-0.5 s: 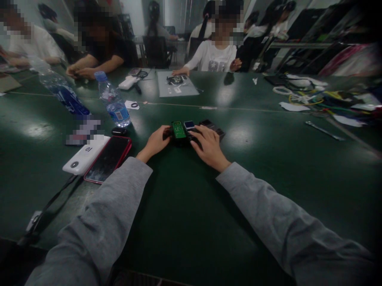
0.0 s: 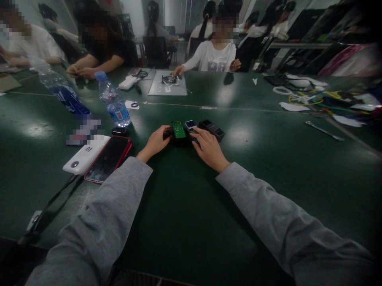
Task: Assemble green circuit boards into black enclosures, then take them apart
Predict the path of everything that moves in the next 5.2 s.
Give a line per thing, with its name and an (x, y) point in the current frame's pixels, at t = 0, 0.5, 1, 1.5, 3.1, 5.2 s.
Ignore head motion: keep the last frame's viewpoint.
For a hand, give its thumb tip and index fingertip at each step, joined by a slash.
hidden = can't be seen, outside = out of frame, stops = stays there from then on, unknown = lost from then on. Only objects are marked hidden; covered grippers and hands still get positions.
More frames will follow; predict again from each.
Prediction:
green circuit board with small screen: (192, 129) (194, 131) (194, 131) (193, 130) (371, 181) hidden
right hand: (194, 142)/(189, 135) (211, 134)/(211, 125) (211, 135)/(213, 127) (193, 143)/(192, 132) (262, 155)/(264, 143) unknown

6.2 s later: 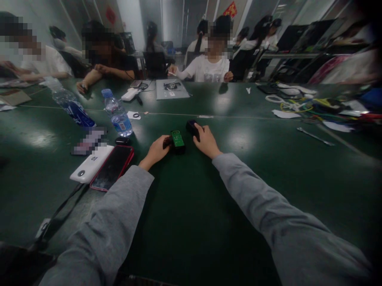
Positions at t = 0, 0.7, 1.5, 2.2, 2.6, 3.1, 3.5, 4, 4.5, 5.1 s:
green circuit board with small screen: (177, 138) (178, 139) (188, 144) (183, 152) (181, 150) hidden hidden hidden hidden (176, 147)
black enclosure with screen window: (178, 147) (179, 147) (190, 150) (185, 151) (186, 150) (180, 147) (180, 149) (178, 150) (179, 150) (192, 142)
right hand: (195, 137)/(197, 124) (185, 159)/(180, 146) (190, 159)/(194, 143) (184, 165)/(184, 147) (186, 155)/(185, 145) (186, 157)/(181, 147) (179, 160)/(183, 142) (180, 161)/(182, 141) (181, 160)/(182, 142) (190, 151)/(196, 138)

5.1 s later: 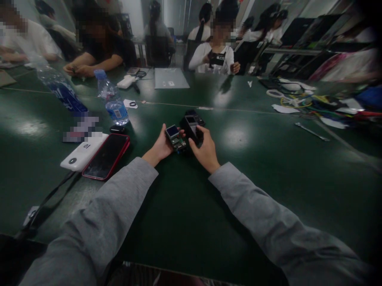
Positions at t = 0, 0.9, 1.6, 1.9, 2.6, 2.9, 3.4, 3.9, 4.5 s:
green circuit board with small screen: (175, 137) (177, 135) (179, 137) (180, 137) (179, 138) (178, 138) (179, 138) (178, 138) (183, 138)
left hand: (165, 124)/(181, 127) (169, 123)/(184, 126) (174, 122)/(188, 126) (175, 122)/(188, 125) (175, 125)/(186, 126) (174, 125)/(186, 127) (175, 125)/(186, 126) (175, 124)/(187, 127) (179, 123)/(191, 129)
right hand: (191, 139)/(197, 126) (179, 151)/(178, 134) (176, 153)/(179, 130) (176, 152)/(181, 128) (176, 153)/(175, 131) (177, 153)/(175, 131) (177, 153)/(175, 131) (177, 153)/(176, 132) (180, 149)/(185, 127)

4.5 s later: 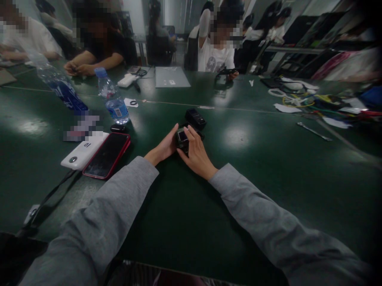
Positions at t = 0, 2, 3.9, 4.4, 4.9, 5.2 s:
assembled black device: hidden hidden hidden hidden (291, 169) (200, 147)
left hand: (178, 124)/(191, 129) (178, 126)/(188, 130) (176, 128)/(180, 133) (177, 128)/(180, 134) (177, 129)/(181, 134) (178, 130)/(180, 129)
right hand: (180, 150)/(184, 128) (309, 142)/(321, 123) unknown

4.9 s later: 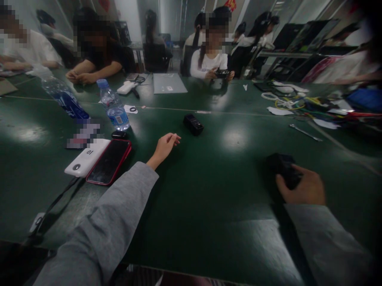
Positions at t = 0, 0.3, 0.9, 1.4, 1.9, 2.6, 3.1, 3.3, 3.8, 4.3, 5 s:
assembled black device: (285, 170) (198, 151) (189, 142) stops
left hand: (176, 135)/(180, 139) (177, 135)/(179, 134) (180, 136)/(179, 133) (181, 137)/(178, 134) (183, 138)/(177, 129) (186, 145)/(180, 132) stops
right hand: (278, 175)/(291, 164) (200, 161)/(199, 146) (194, 148)/(191, 139) (189, 152)/(191, 140) (193, 148)/(191, 141) (197, 145)/(196, 138) (194, 147)/(193, 139) (195, 147)/(193, 139) (194, 150)/(193, 140) (192, 152)/(191, 138) (194, 149)/(192, 139)

